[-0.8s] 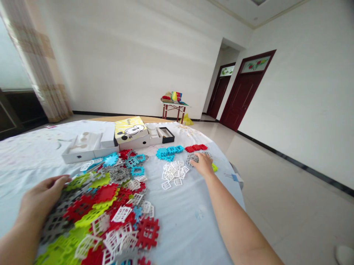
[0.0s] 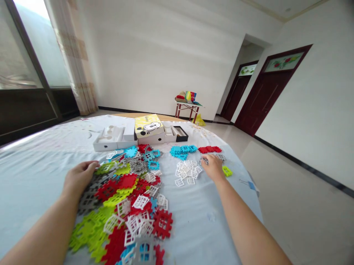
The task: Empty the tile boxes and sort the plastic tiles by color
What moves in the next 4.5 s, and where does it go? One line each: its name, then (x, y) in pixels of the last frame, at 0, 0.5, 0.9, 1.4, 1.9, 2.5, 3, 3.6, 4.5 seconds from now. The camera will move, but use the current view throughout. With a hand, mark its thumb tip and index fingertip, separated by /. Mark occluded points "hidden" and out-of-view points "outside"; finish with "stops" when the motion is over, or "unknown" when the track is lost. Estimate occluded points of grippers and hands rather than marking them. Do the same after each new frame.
blue plastic frame tile: (153, 166) (154, 166) (159, 162) (193, 145) (193, 147) stops
blue plastic tile: hidden hidden hidden (155, 153) (155, 153) (155, 153) (155, 153) (156, 154) (157, 161)
right hand: (202, 161)/(201, 158) (155, 170)/(155, 166) (160, 167)/(159, 164) (195, 147)/(194, 146) (198, 148)/(194, 145) (198, 150)/(194, 147) (192, 146)/(189, 143) (160, 158)/(159, 153) (167, 163)/(167, 162)

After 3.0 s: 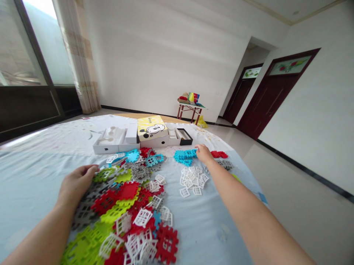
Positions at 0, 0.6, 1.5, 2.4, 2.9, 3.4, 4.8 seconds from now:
gray plastic tile: hidden hidden (166, 165) (172, 176) (219, 157) (222, 159) hidden
blue plastic tile: (159, 158) (159, 158) (160, 166) stops
right hand: (198, 151)/(194, 148) (164, 163)/(163, 157) (172, 170)/(171, 169) (170, 184)/(169, 173) (216, 160)/(219, 153) (222, 156)/(223, 153) (191, 161)/(187, 158)

